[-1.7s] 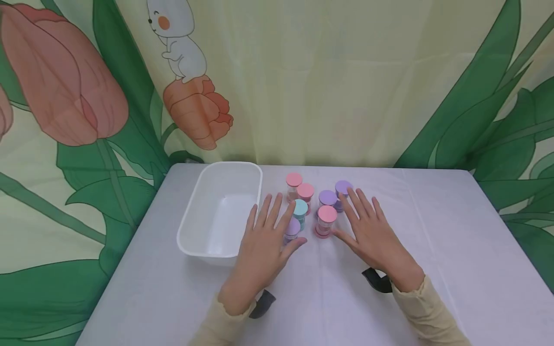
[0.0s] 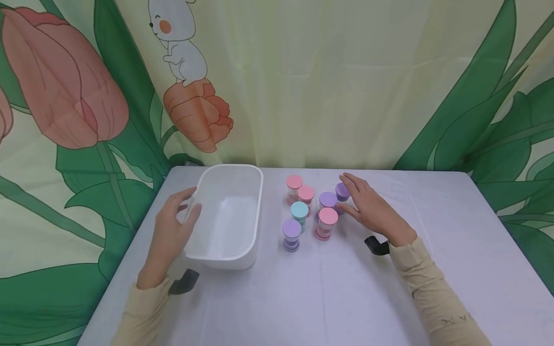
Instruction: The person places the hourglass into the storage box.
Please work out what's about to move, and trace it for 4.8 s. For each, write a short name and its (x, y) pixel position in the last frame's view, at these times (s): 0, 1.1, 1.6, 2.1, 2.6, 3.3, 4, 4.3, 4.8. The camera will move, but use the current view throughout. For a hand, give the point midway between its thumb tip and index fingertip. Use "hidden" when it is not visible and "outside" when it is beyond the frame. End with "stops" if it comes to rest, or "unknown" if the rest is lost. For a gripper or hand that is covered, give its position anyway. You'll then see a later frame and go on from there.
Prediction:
purple hourglass: (342, 198) (341, 198) (341, 198) (344, 188) (341, 180) (328, 173) (310, 170) (301, 170) (280, 168)
right hand: (342, 193) (343, 195) (343, 193) (347, 184) (346, 176) (335, 169) (313, 165) (303, 165) (282, 162)

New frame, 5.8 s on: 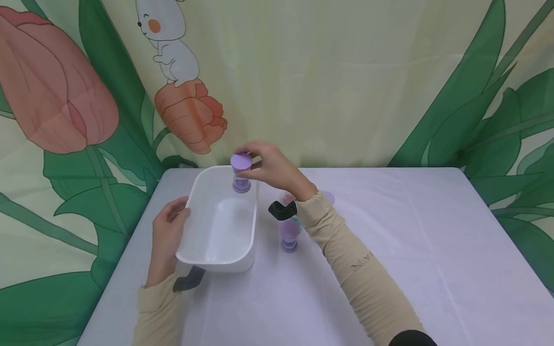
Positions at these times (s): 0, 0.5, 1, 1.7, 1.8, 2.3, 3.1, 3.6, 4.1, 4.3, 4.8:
purple hourglass: (241, 173) (233, 175) (224, 179) (222, 188) (223, 190) (221, 196) (223, 199) stops
right hand: (238, 167) (228, 168) (217, 172) (215, 181) (215, 183) (215, 189) (217, 190) (213, 186) (222, 181) (228, 179) (252, 177)

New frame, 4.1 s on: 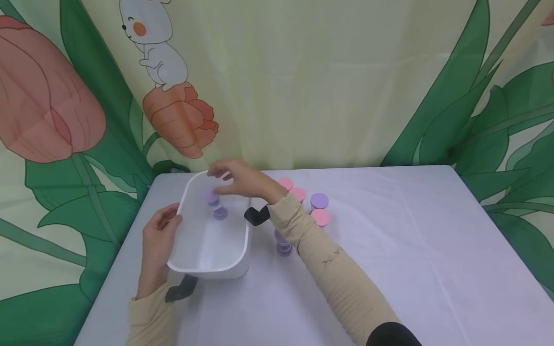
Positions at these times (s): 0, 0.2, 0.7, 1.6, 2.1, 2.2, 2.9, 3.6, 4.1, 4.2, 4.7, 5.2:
purple hourglass: (319, 204) (319, 204) (319, 204) (319, 204) (319, 204) (319, 204) (319, 204) (318, 204) (318, 204) (317, 204) (317, 203) (311, 194)
right hand: (213, 185) (219, 183) (243, 180) (285, 184) (304, 190) (307, 191) (314, 198) (318, 200) (318, 200) (318, 199) (316, 198) (312, 187)

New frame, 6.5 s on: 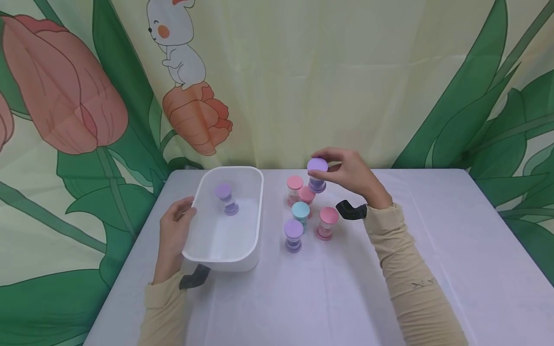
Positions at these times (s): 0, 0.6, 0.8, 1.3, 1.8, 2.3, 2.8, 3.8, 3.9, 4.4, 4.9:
purple hourglass: (317, 176) (298, 170) (292, 169) (275, 169) (260, 168) (250, 173) (245, 179) (241, 184) (239, 184) (239, 190) (241, 194)
right hand: (315, 169) (295, 163) (289, 162) (271, 161) (255, 161) (244, 165) (237, 171) (231, 176) (229, 176) (229, 183) (234, 190)

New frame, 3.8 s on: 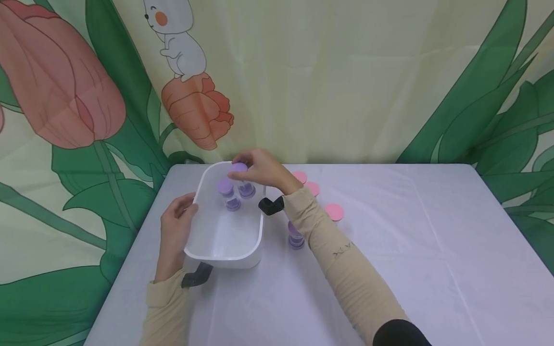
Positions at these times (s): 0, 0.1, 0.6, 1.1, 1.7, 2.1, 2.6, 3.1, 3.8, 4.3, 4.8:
purple hourglass: (243, 181) (242, 180) (241, 187) (243, 191) (244, 195) stops
right hand: (233, 172) (231, 172) (231, 179) (236, 186) (239, 186) (238, 182) (245, 176) (265, 172) (293, 178) (310, 188) (325, 195)

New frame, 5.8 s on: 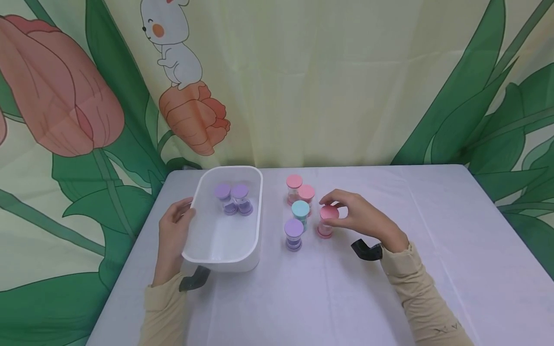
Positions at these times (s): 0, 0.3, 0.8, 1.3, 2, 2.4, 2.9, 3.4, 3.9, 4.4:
pink hourglass: (327, 222) (327, 224) (328, 227) (328, 217) (323, 207) (327, 206) (322, 193) (295, 182) (274, 174) (256, 175)
right hand: (327, 215) (327, 218) (329, 218) (328, 207) (318, 197) (320, 197) (315, 183) (291, 174) (266, 170) (246, 170)

